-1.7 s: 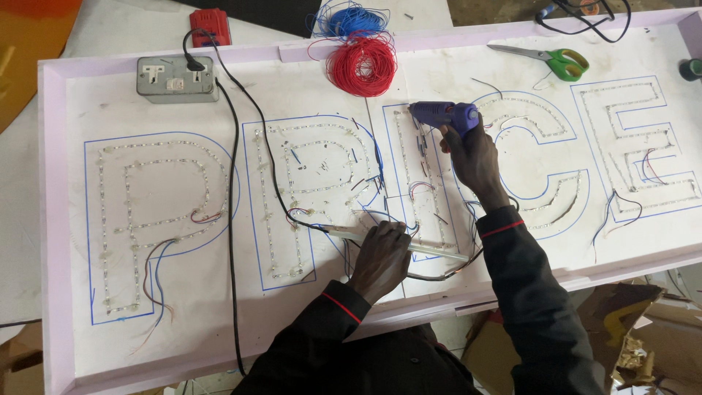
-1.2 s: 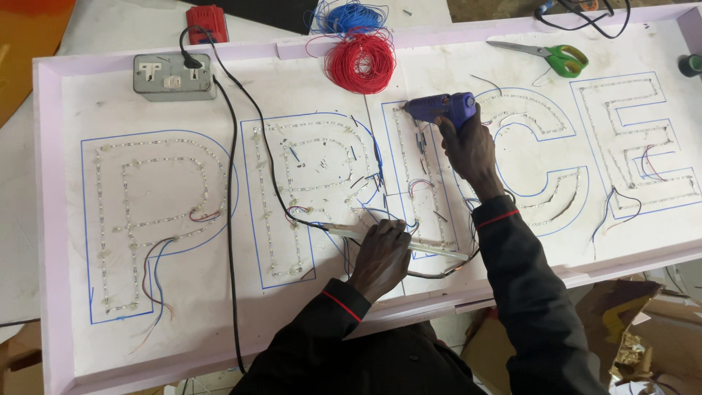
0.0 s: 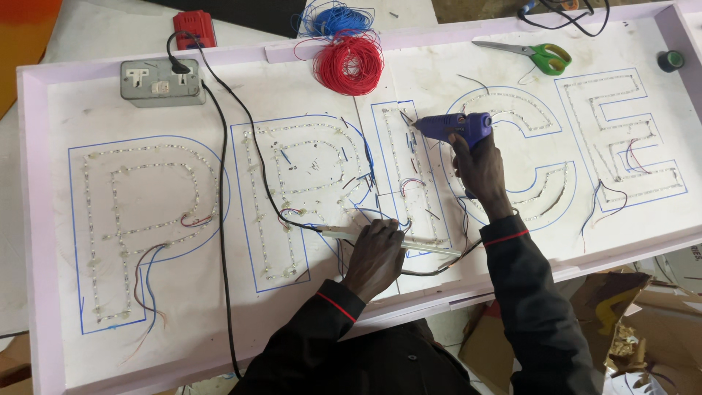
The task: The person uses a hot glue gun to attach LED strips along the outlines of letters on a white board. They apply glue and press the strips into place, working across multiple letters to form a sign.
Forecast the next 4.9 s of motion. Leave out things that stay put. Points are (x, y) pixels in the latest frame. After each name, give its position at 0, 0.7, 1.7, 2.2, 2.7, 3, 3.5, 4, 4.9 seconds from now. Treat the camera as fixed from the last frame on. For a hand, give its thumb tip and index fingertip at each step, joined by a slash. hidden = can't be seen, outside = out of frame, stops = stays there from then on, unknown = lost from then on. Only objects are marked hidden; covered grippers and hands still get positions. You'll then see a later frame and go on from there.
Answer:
purple hot glue gun: (455, 126) (477, 125) (444, 153) (457, 150) (496, 168) (496, 173) (503, 197) (492, 211) (486, 218)
right hand: (449, 137)/(465, 136) (469, 135)/(479, 134) (442, 166)/(455, 160) (455, 162)/(470, 158) (499, 173)/(496, 175) (498, 181)/(493, 187) (504, 207)/(503, 211) (495, 226)/(498, 219) (491, 235)/(497, 219)

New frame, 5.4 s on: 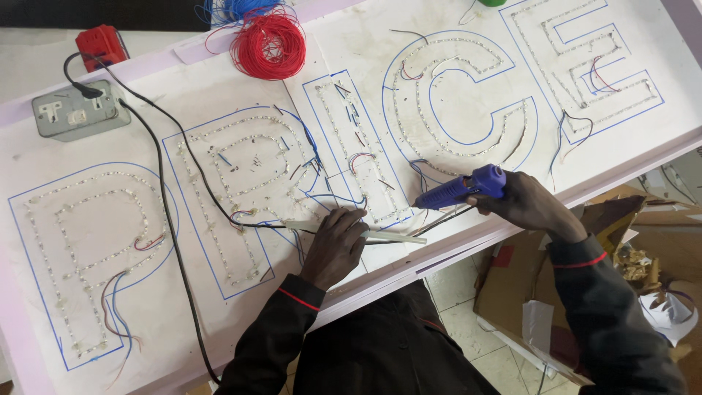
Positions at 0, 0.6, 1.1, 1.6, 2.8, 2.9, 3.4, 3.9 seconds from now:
purple hot glue gun: (463, 189) (459, 196) (453, 204) (448, 207) (427, 206) (425, 203) (425, 206) (447, 198)
left hand: (363, 235)/(369, 229) (361, 234)/(367, 228) (364, 245)/(375, 243) (359, 239)/(367, 236) stops
right hand: (475, 205)/(480, 203) (468, 210)/(475, 197) (462, 222)/(462, 200) (456, 226)/(459, 201) (437, 220)/(455, 218) (433, 219)/(453, 217) (435, 221)/(451, 217) (457, 215)/(465, 210)

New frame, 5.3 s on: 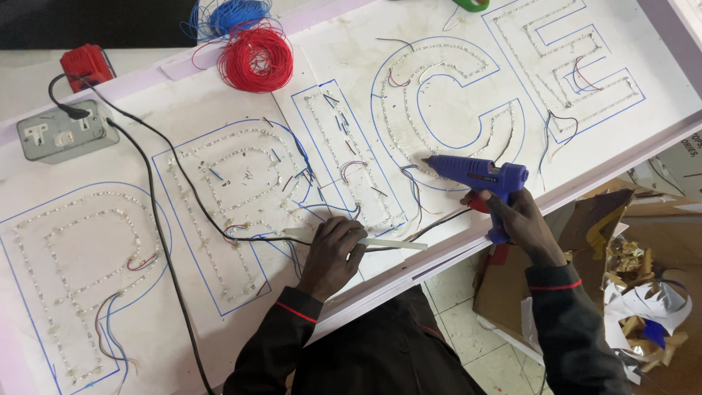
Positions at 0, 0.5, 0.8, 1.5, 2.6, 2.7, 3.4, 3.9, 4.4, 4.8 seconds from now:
purple hot glue gun: (479, 174) (478, 173) (476, 169) (471, 175) (493, 171) (484, 168) (471, 173) (481, 162) (444, 129) (436, 128)
translucent white glue stick: (355, 240) (397, 192) (410, 166) (401, 160) (403, 162) (400, 160) (399, 158) (396, 151) (382, 140) (383, 140)
left hand: (362, 243)/(367, 238) (396, 199)/(393, 191) (408, 172)/(406, 168) (401, 171)/(401, 158) (400, 170)/(399, 160) (401, 170)/(400, 160) (398, 168)/(398, 159) (390, 163)/(390, 157) (383, 155)/(381, 150) (385, 155)/(384, 150)
right hand: (475, 191)/(475, 188) (480, 185)/(483, 187) (481, 179)/(488, 188) (472, 189)/(487, 190) (490, 183)/(499, 182) (484, 189)/(492, 181) (477, 186)/(480, 183) (477, 181)/(496, 167) (449, 138)/(453, 142) (440, 137)/(451, 137)

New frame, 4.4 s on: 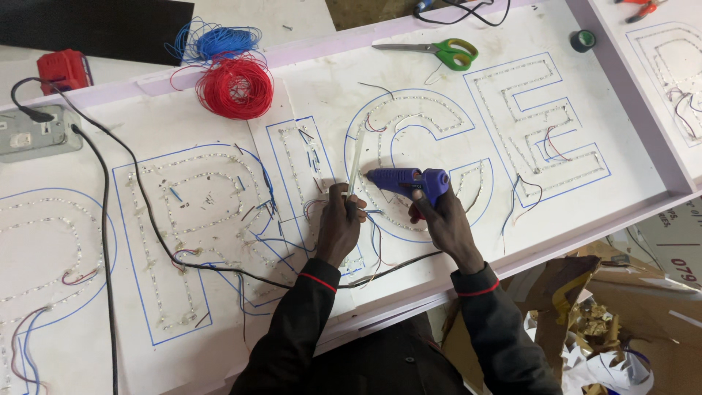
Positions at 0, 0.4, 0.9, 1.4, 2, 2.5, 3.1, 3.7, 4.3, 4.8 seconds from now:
purple hot glue gun: (410, 181) (402, 179) (406, 179) (415, 174) (411, 120) (406, 117) (409, 117) (431, 132) stops
translucent white glue stick: (353, 181) (354, 181) (355, 183) (354, 180) (350, 178) (350, 176) (350, 175) (351, 160) stops
left hand: (352, 196)/(352, 190) (354, 196)/(354, 191) (355, 196)/(354, 190) (353, 196)/(351, 188) (349, 193)/(348, 181) (350, 194)/(348, 180) (350, 194)/(343, 171) (352, 175)/(347, 150) stops
right hand: (413, 191)/(419, 194) (405, 189)/(417, 190) (405, 188)/(418, 197) (414, 185)/(427, 183) (408, 130)/(421, 128) (404, 128)/(419, 122) (406, 130)/(420, 125) (428, 141)/(435, 140) (423, 137)/(434, 144) (425, 140)/(440, 141)

